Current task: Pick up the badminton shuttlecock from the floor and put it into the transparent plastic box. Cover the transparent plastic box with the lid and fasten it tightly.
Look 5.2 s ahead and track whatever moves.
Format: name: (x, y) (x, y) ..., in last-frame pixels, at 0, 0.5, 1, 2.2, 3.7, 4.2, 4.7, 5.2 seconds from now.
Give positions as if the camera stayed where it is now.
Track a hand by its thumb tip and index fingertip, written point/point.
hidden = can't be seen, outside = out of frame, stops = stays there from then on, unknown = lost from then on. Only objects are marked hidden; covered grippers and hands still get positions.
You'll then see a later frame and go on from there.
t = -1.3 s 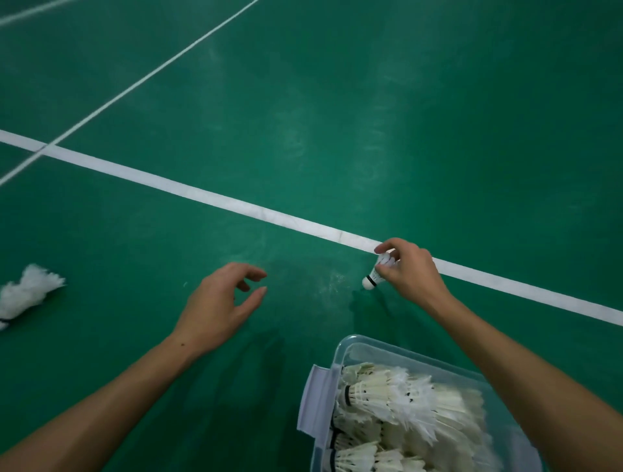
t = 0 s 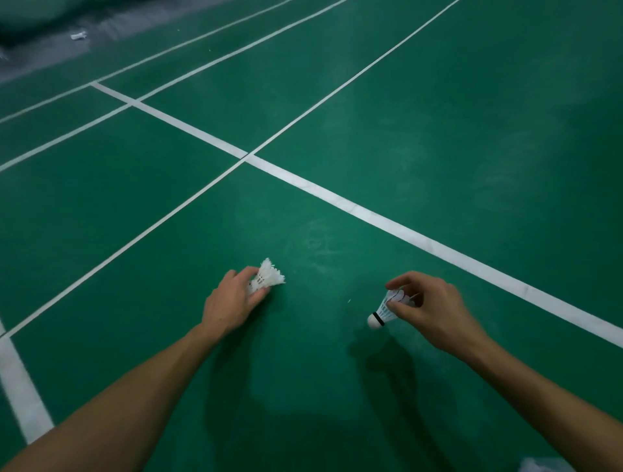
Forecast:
white shuttlecock with black band: (388, 308) outside outside hidden hidden outside outside hidden
stack of frayed white shuttlecocks: (261, 279) outside outside outside outside outside outside outside
left hand: (267, 287)/(256, 271) (532, 452)/(521, 396) outside outside outside outside outside outside
right hand: (390, 305)/(387, 290) outside outside outside outside outside outside outside

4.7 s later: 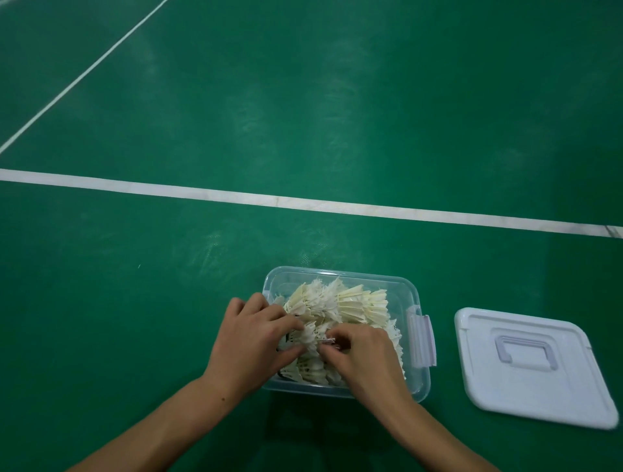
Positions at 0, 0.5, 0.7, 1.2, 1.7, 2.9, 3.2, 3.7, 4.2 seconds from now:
white plastic lid with handle: (532, 365) (532, 365) (532, 365) (532, 365) (536, 368) (317, 339) (339, 330) stops
left hand: (306, 353)/(298, 331) (316, 347)/(303, 307) (378, 327)/(358, 289) (540, 362)/(510, 318) (512, 367)/(478, 326) (243, 344)/(230, 308) (271, 326)/(263, 293) (270, 312)/(243, 290) (269, 313)/(262, 311)
right hand: (316, 343)/(320, 339) (368, 326)/(372, 318) (431, 307)/(439, 298) (583, 359)/(587, 353) (584, 385)/(595, 377) (395, 352)/(401, 329) (413, 336)/(421, 322) (406, 322)/(435, 315) (409, 326)/(416, 337)

